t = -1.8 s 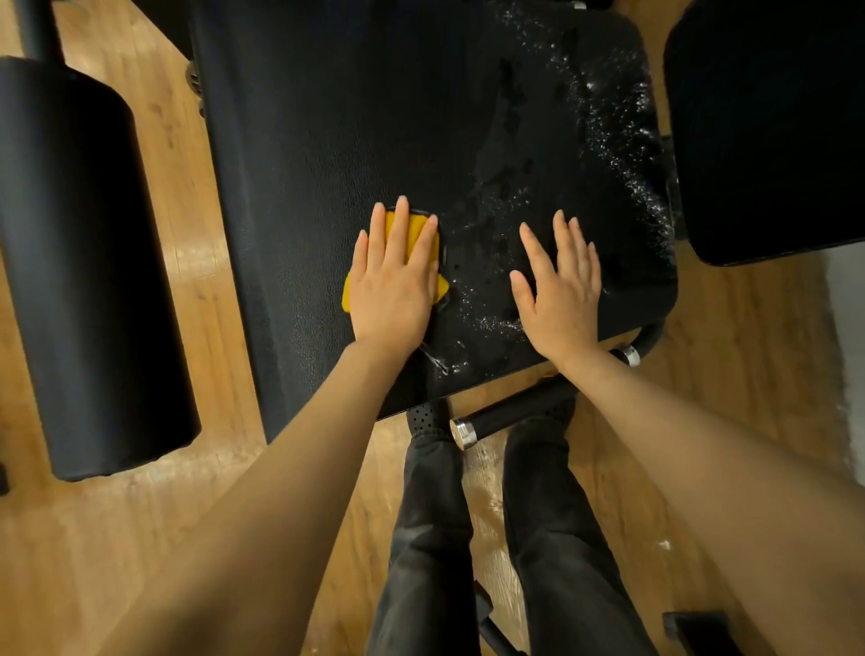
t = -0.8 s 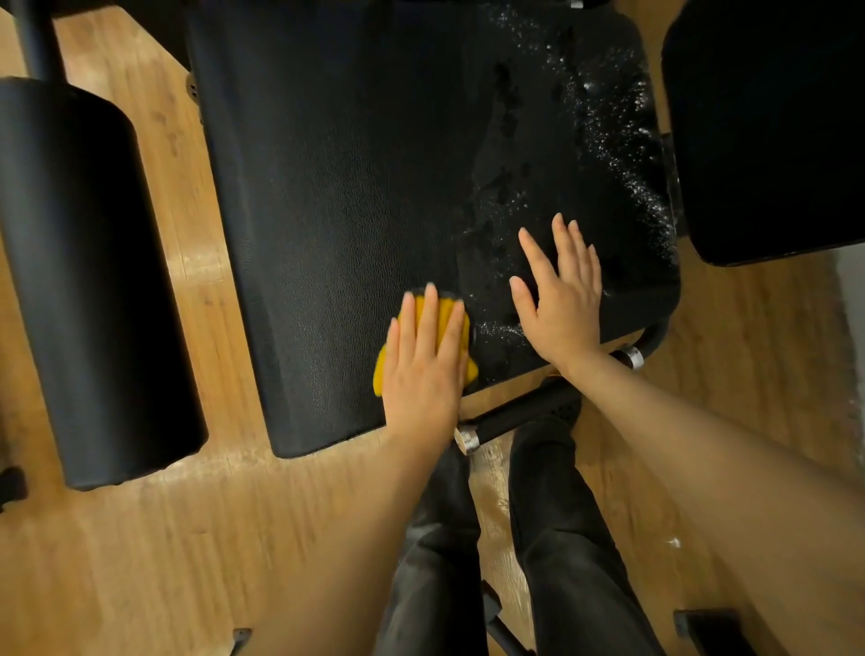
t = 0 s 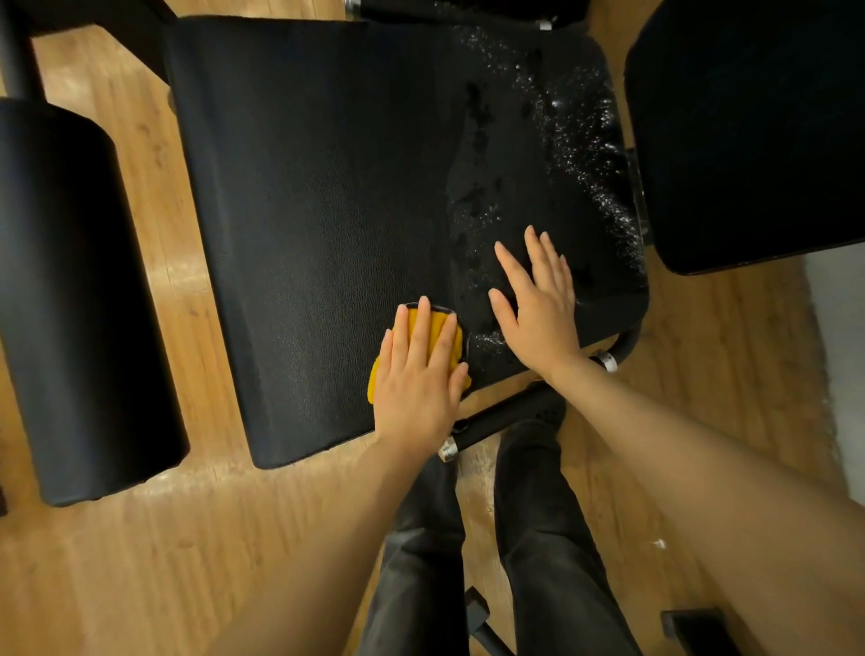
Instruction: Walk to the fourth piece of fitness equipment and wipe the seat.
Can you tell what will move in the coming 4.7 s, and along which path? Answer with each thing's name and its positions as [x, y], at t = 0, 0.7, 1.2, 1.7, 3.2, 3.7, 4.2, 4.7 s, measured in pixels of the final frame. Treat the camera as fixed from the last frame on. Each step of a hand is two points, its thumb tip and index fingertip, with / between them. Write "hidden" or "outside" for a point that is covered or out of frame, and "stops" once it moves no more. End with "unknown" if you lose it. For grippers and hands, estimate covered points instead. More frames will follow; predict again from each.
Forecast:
yellow cleaning cloth: [419, 357] [421, 335] [423, 371] [458, 306] [462, 381] [550, 323] [551, 329] [492, 331]
left hand: [459, 363]/[447, 317] [350, 285]/[340, 239] stops
right hand: [497, 287]/[503, 243] [399, 359]/[406, 305] [392, 385]/[419, 343] [434, 316]/[459, 280] [439, 376]/[481, 351] [530, 310]/[572, 298] [533, 315]/[574, 301] [472, 327]/[509, 302]

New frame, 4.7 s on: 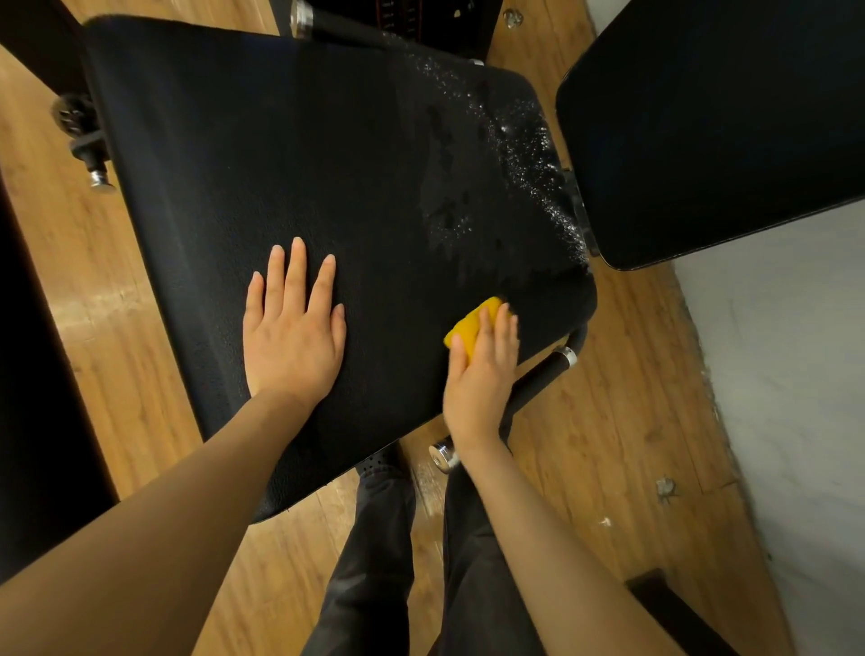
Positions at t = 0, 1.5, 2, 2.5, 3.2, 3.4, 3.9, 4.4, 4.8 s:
yellow cleaning cloth: [478, 335] [427, 344] [432, 248] [425, 240] [415, 195] [410, 115] [404, 141] [414, 178] [412, 80]
left hand: [335, 303]/[319, 255] [335, 302]/[319, 255] [334, 303]/[321, 255] [330, 252]/[320, 201] [312, 98]/[294, 54] stops
right hand: [461, 334]/[490, 306] [404, 354]/[433, 310] [412, 254]/[437, 216] [402, 241]/[424, 199] [390, 202]/[408, 159] [387, 119]/[403, 76] [379, 150]/[390, 102] [388, 187]/[405, 147] [391, 78]/[406, 44]

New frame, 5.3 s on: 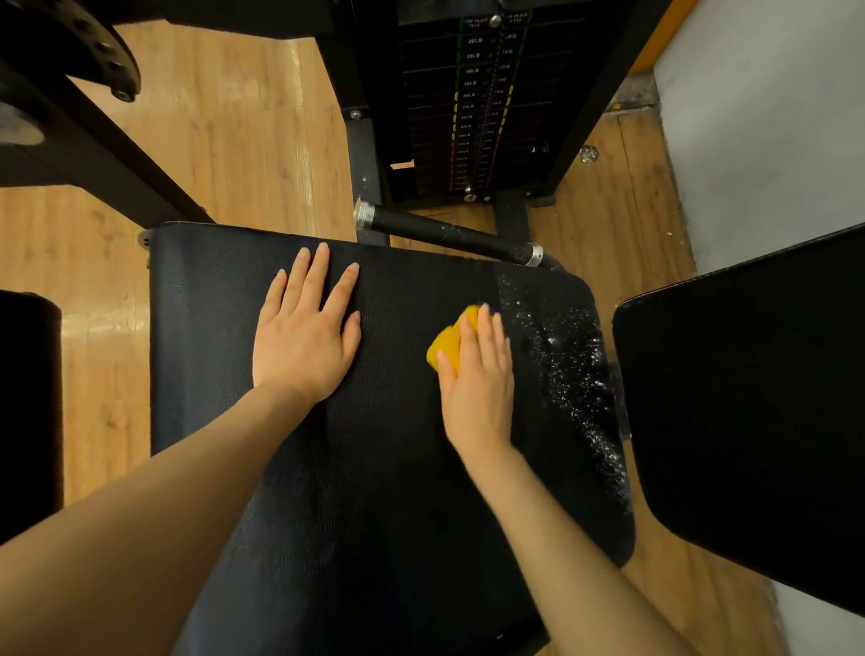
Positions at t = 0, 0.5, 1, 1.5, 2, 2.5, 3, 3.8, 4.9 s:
yellow cleaning cloth: [465, 349] [465, 396] [496, 299] [498, 347] [489, 429] [527, 320] [528, 393] [546, 381] [556, 340]
right hand: [441, 351]/[467, 309] [443, 400]/[473, 364] [477, 297]/[503, 267] [479, 343]/[505, 309] [467, 433]/[500, 396] [511, 317]/[538, 289] [511, 384]/[539, 358] [531, 374]/[558, 344] [542, 340]/[568, 312]

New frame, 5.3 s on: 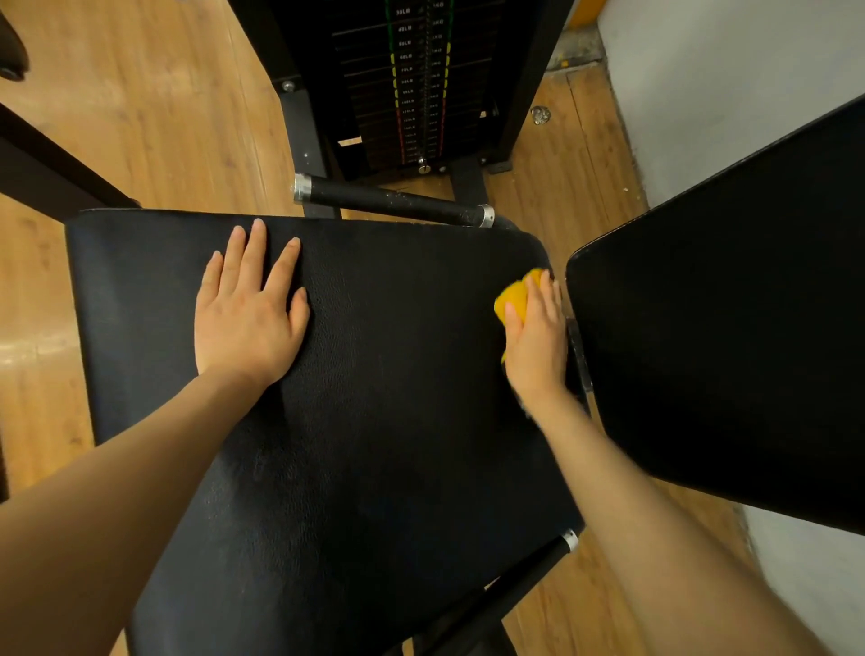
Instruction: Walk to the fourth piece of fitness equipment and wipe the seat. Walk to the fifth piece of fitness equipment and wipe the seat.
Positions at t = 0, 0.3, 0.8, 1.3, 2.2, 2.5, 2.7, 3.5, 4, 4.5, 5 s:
yellow cleaning cloth: [524, 308] [528, 316] [534, 317] [546, 460] [563, 468] [564, 425] [556, 468] outside outside outside outside
left hand: [296, 285]/[285, 237] [299, 287]/[284, 237] [296, 286]/[284, 237] [303, 292]/[292, 243] [413, 423]/[416, 372] [414, 421]/[417, 372] [408, 427]/[417, 379] outside/[296, 596] outside outside outside
right hand: [513, 303]/[534, 273] [514, 316]/[539, 285] [518, 316]/[540, 283] [528, 466]/[550, 423] [544, 472]/[568, 435] [550, 428]/[575, 392] [541, 470]/[570, 437] outside outside outside outside

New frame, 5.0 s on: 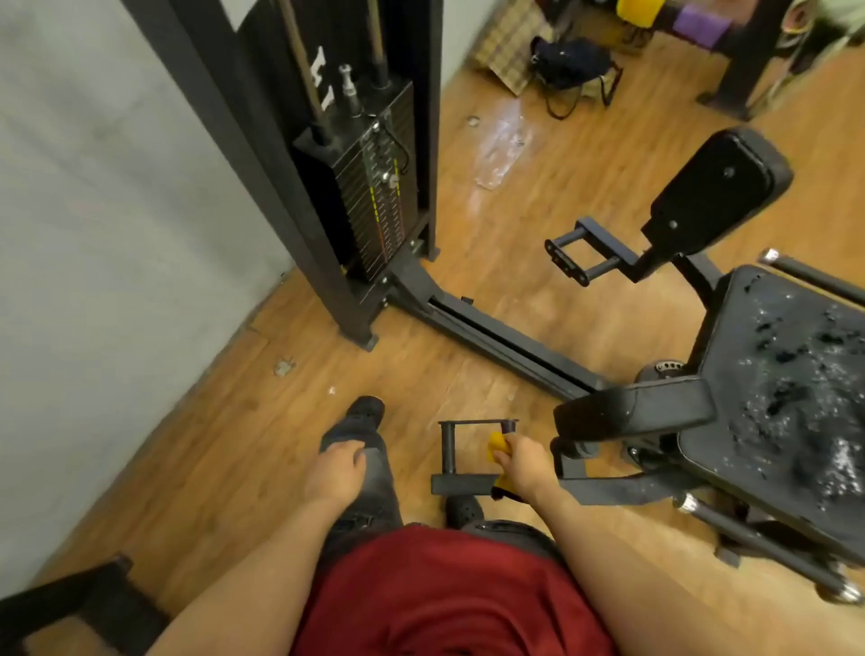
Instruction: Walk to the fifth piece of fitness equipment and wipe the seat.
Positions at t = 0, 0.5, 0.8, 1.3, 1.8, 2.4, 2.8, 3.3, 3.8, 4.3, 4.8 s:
yellow cleaning cloth: [501, 453] [458, 423] [487, 421] [575, 334] [735, 345] [830, 483] [816, 494] [852, 513] [836, 507] [772, 467] [787, 463]
left hand: [358, 449]/[359, 441] [352, 342]/[355, 348] [411, 303]/[414, 309] [567, 236]/[572, 240] [755, 255]/[772, 265] [815, 360]/[844, 374] [799, 409]/[825, 415] stops
right hand: [496, 451]/[501, 445] [457, 418]/[461, 424] [488, 419]/[487, 425] [576, 328]/[573, 334] [747, 338]/[736, 350] [822, 481]/[820, 474] [807, 475]/[829, 502] [858, 506]/outside [834, 494]/[859, 520] [749, 447]/[784, 465] [762, 442]/[799, 464]

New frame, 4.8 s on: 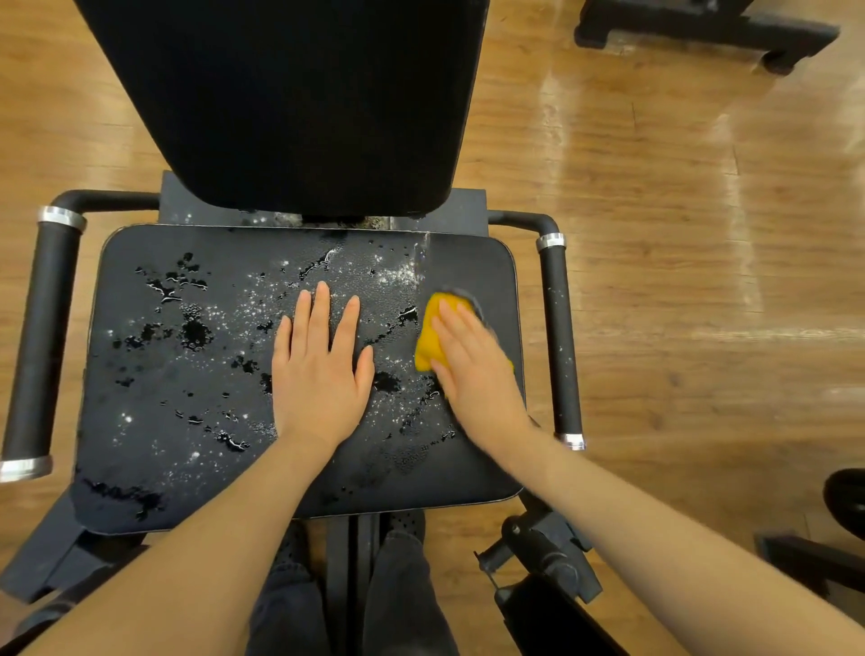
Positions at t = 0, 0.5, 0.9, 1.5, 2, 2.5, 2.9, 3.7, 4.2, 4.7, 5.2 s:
yellow cleaning cloth: [449, 334] [425, 252] [434, 344] [416, 397] [402, 322] [388, 262] [383, 384] [365, 340] [368, 389] [312, 344] [372, 301]
left hand: [362, 346]/[343, 300] [361, 345]/[343, 301] [362, 345]/[344, 302] [330, 350]/[323, 311] [286, 350]/[279, 303] [286, 351]/[281, 304] [286, 351]/[281, 304] [285, 351]/[282, 305] [273, 346]/[275, 306] [207, 346]/[200, 299] [208, 343]/[201, 298]
right hand: [434, 369]/[441, 321] [412, 255]/[419, 218] [422, 367]/[420, 328] [396, 432]/[399, 387] [381, 343]/[398, 302] [371, 263]/[385, 226] [360, 406]/[373, 363] [346, 357]/[355, 315] [345, 417]/[353, 370] [296, 376]/[304, 325] [354, 321]/[371, 286]

